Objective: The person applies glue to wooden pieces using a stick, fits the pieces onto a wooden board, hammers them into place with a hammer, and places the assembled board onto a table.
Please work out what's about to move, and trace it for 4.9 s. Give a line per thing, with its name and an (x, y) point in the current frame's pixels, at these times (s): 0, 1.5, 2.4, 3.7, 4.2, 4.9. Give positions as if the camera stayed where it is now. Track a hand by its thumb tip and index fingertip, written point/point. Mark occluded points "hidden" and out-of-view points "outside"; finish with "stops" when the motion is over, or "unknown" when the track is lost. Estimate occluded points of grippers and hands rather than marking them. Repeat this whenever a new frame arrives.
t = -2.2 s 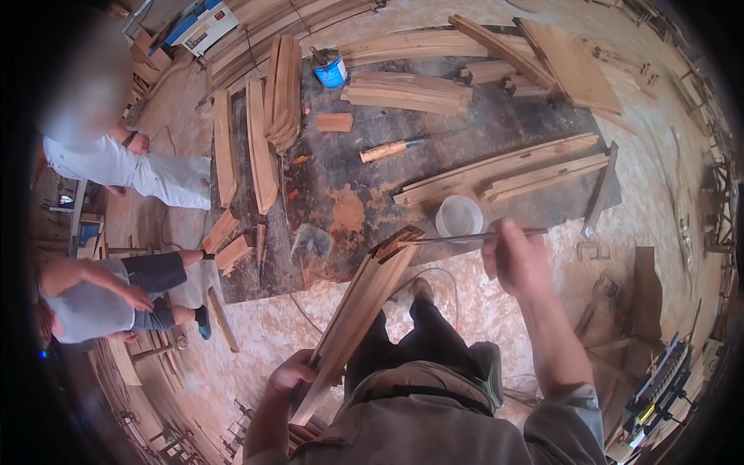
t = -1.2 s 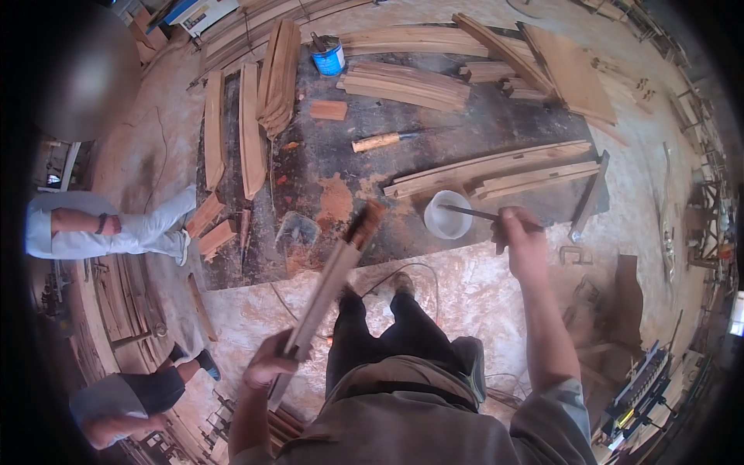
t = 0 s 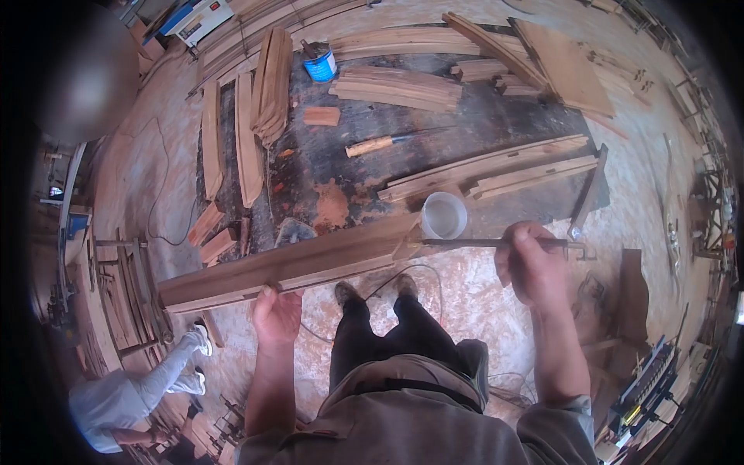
thin dark glue stick: (491, 243) (457, 259) (465, 224) (468, 236) (460, 244) (469, 238)
long grooved wooden piece with mitred ends: (291, 266) (296, 266) (306, 265) stops
left hand: (266, 288)/(269, 262) (274, 282)/(282, 262) (271, 274)/(283, 260) (272, 276)/(284, 262) (271, 278)/(283, 264) (266, 279)/(276, 264)
right hand: (521, 227)/(510, 241) (473, 248)/(456, 254) (467, 231)/(467, 225) (489, 224)/(480, 234) (483, 229)/(473, 241) (488, 231)/(478, 237)

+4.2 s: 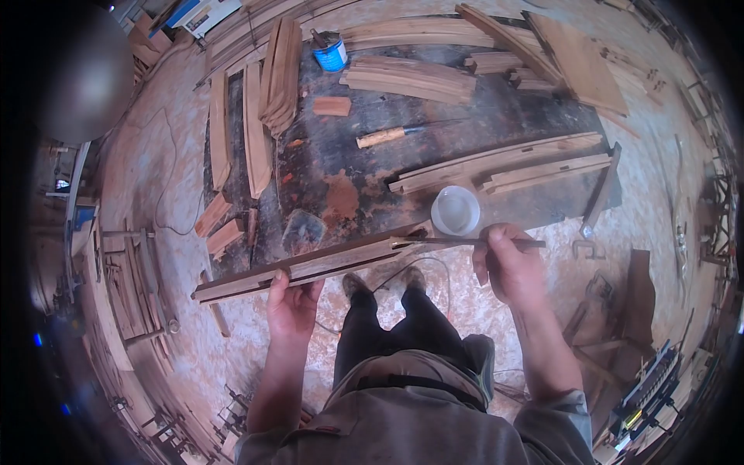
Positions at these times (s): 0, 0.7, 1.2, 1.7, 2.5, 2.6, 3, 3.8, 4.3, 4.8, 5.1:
thin dark glue stick: (474, 242) (483, 236) (500, 232) (508, 229) (482, 242) (482, 242) (477, 243) (479, 244) (490, 239) (459, 259) (436, 278)
right hand: (499, 227)/(487, 239) (503, 229)/(492, 235) (508, 228)/(500, 231) (518, 227)/(510, 232) (500, 240)/(490, 244) (504, 242)/(491, 245) (495, 237)/(484, 242) (497, 237)/(482, 247) (511, 235)/(499, 243) (463, 262)/(459, 266) (437, 282)/(438, 283)

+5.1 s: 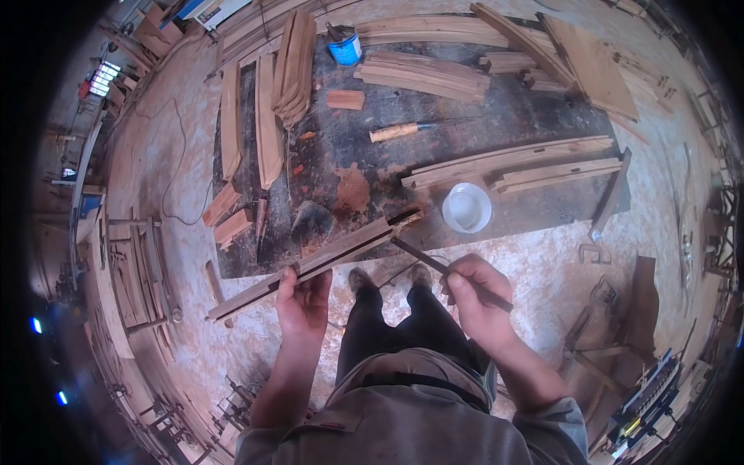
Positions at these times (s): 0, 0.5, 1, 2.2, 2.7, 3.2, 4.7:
thin dark glue stick: (449, 273) (488, 231) (507, 228) (524, 234) (459, 256) (435, 271) (496, 226)
long grooved wooden piece with mitred ends: (315, 262) (315, 261) (287, 268) (348, 216) (374, 224) (371, 225) (304, 243)
left hand: (286, 268)/(299, 262) (285, 266)/(299, 259) (284, 269)/(291, 261) (347, 266)/(314, 218) (373, 283)/(340, 228) (369, 280)/(330, 231) (302, 271)/(306, 252)
right hand: (449, 277)/(450, 278) (512, 226)/(497, 232) (526, 228)/(515, 234) (553, 232)/(542, 239) (448, 269)/(453, 262) (417, 283)/(423, 275) (520, 227)/(508, 226)

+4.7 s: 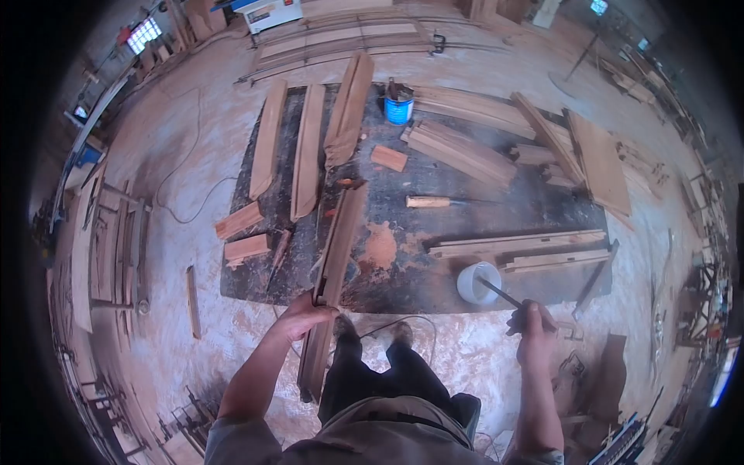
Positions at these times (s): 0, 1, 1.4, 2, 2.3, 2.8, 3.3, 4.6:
thin dark glue stick: (511, 301) (495, 292) (500, 287) (500, 287) (500, 287) (500, 287) (508, 285) (539, 293)
long grooved wooden piece with mitred ends: (329, 285) (319, 252) stops
short wooden rail with tenons: (545, 138) (545, 138) (545, 138) (543, 133) (512, 159) (397, 311) (417, 350) (434, 357)
left hand: (332, 313)/(334, 295) (304, 253)/(290, 222) (327, 277)/(308, 249) (392, 313)/(363, 300) (506, 249)/(473, 218) (418, 339)/(407, 333) (424, 378)/(421, 370) (433, 379)/(428, 376)
right hand: (535, 305)/(523, 303) (527, 292)/(517, 293) (582, 216)/(583, 216) (564, 167)/(566, 168) (553, 228)/(551, 227) (531, 322)/(522, 310) (520, 294)/(518, 288) (566, 297)/(553, 294)

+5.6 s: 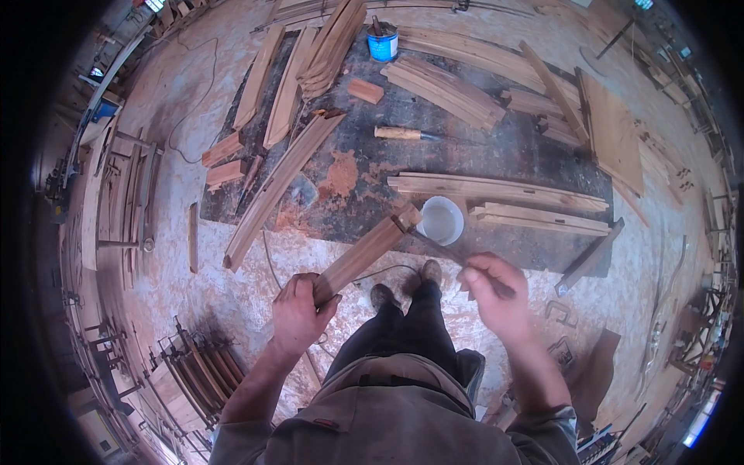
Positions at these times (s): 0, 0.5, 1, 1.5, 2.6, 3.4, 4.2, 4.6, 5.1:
thin dark glue stick: (458, 259) (466, 257) (464, 239) (507, 245) (497, 260) (454, 279) (490, 238) (473, 219) (473, 219)
short wooden rail with tenons: (346, 267) (348, 271) (229, 245) (298, 241) (312, 243) (321, 242) (286, 249) (290, 223) (300, 228)
left hand: (333, 301)/(314, 279) (332, 304)/(315, 280) (237, 250)/(237, 228) (293, 245)/(282, 222) (302, 255)/(294, 227) (307, 242)/(307, 236) (276, 245)/(279, 235) (293, 220)/(287, 203) (296, 213)/(298, 208)
right hand: (465, 273)/(465, 264) (477, 262)/(472, 255) (462, 245)/(463, 237) (538, 248)/(524, 248) (524, 272)/(512, 267) (463, 312)/(466, 298) (505, 244)/(498, 245) (558, 212)/(544, 220) (623, 166)/(614, 164)

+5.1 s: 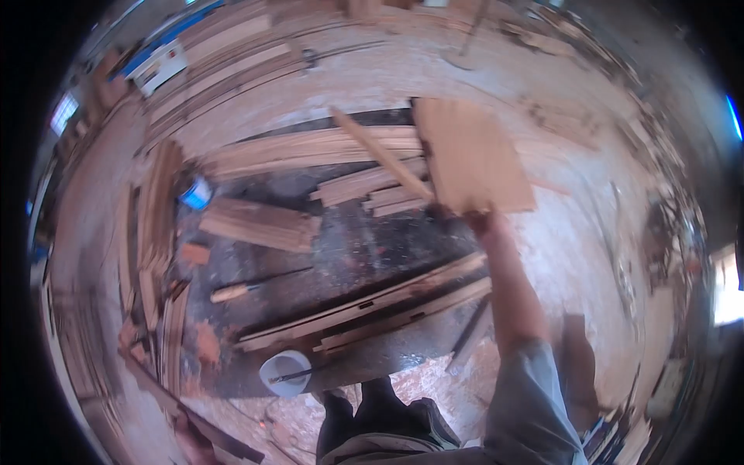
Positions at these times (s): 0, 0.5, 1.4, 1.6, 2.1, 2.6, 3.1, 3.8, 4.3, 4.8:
thin dark glue stick: (298, 374) (298, 374) (315, 380) (301, 386) (293, 377) (307, 379) stops
short wooden rail with tenons: (188, 415) (193, 415) (211, 401) (211, 374) (205, 335) (208, 335) (213, 352) stops
wide flat wooden board: (473, 157) (471, 153) (473, 156) (473, 156) (473, 156) (480, 158) (480, 156) (478, 120) (161, 257) outside
left hand: (178, 410)/(181, 400) (199, 420)/(187, 406) (221, 416)/(205, 398) (218, 395)/(198, 381) (212, 353)/(196, 343) (214, 356)/(196, 346) (186, 407)/(171, 398) (189, 452)/(175, 446) outside/(134, 463) unknown
right hand: (491, 198)/(480, 199) (508, 195)/(496, 201) (328, 393)/(334, 390) (305, 393)/(313, 391) (299, 384)/(310, 367) (490, 207)/(483, 209) (495, 197)/(486, 197) (519, 155)/(504, 149) (161, 339)/(190, 294) outside

